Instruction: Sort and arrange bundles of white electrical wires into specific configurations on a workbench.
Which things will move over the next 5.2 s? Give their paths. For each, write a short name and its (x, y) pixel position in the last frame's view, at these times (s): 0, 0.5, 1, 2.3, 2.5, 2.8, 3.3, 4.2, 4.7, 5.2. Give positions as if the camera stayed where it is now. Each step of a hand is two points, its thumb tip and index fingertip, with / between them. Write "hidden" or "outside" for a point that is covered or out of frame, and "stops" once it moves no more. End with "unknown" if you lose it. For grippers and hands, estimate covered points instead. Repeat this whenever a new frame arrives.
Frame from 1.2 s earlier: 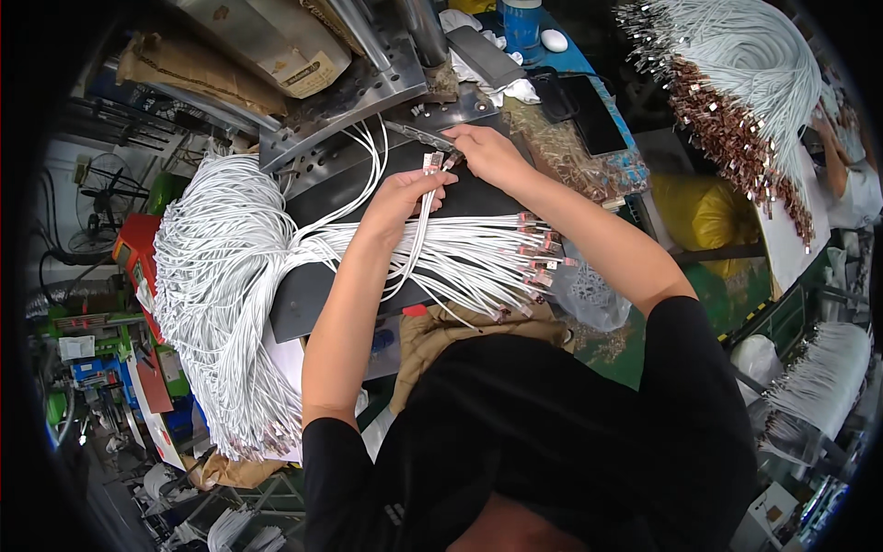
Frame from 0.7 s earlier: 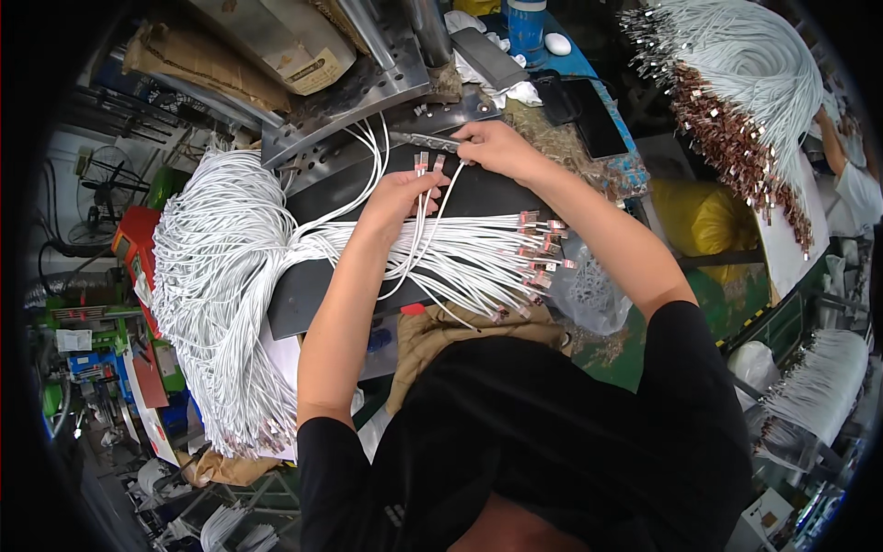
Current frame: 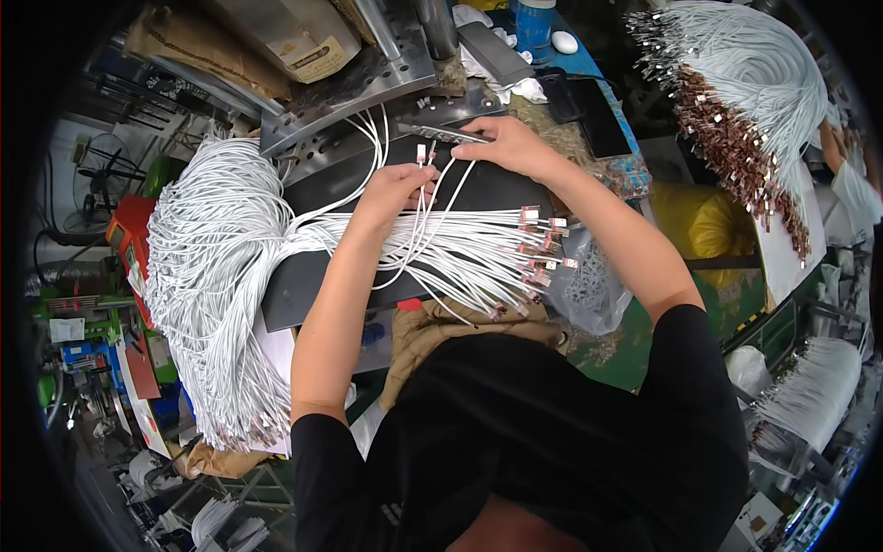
metal jig bar: (443, 134) (447, 138) (448, 141) (444, 158) (444, 158) (444, 158) (414, 143) hidden hidden hidden
metal jig bar: hidden hidden hidden hidden hidden (390, 108) (431, 134) stops
bunch of four white cables with copper plugs: (430, 201) (433, 201) (437, 199) (446, 200) (446, 200) (446, 200) (421, 181) (376, 135) (383, 126) (363, 136)
bunch of four white cables: (374, 135) (374, 135) (374, 135) (352, 121) (281, 159) hidden hidden hidden hidden hidden
white plastic sprue: hidden hidden hidden hidden hidden (377, 137) (421, 153) stops
left hand: (436, 169)/(441, 178) (439, 172)/(439, 182) (425, 163)/(433, 168) (368, 139)/(380, 145) (190, 202)/(205, 195) (275, 233)/(278, 239) (449, 217)/(438, 217) (351, 110)/(342, 89) (351, 107)/(347, 79) (361, 335)/(383, 348)
right hand: (460, 154)/(460, 143) (460, 162)/(459, 146) (463, 161)/(463, 145) (378, 40)/(380, 33) (378, 42)/(383, 37) (412, 108)/(412, 87) (459, 132)/(454, 119) (367, 104)/(365, 80) (382, 89)/(384, 70) (622, 233)/(620, 246)

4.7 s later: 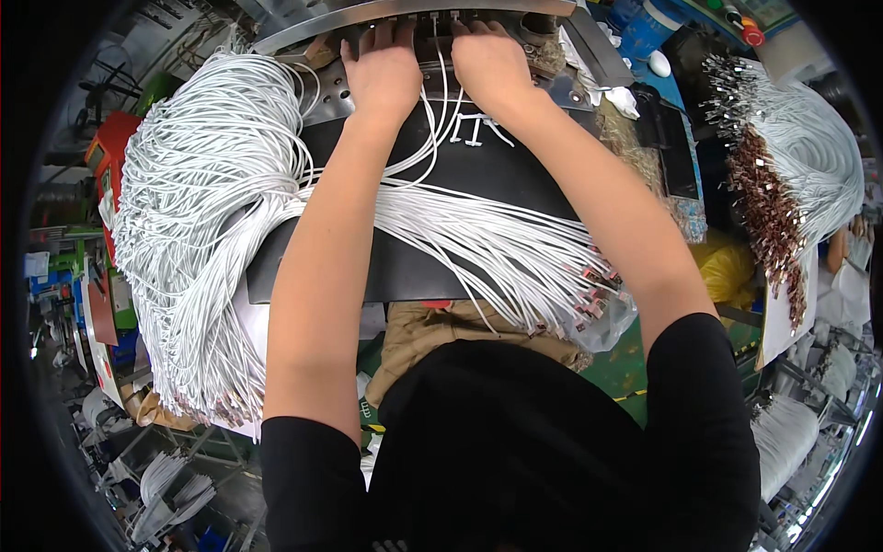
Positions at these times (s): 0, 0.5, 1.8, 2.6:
white plastic sprue: (477, 127) (477, 127) (477, 127) (684, 259)
left hand: (404, 54)/(408, 21) (371, 329)/(393, 346) (367, 308)/(394, 319) (373, 191)/(379, 160)
right hand: (449, 43)/(457, 24) (661, 269)/(655, 279) (602, 302)/(604, 307) (669, 251)/(659, 250)

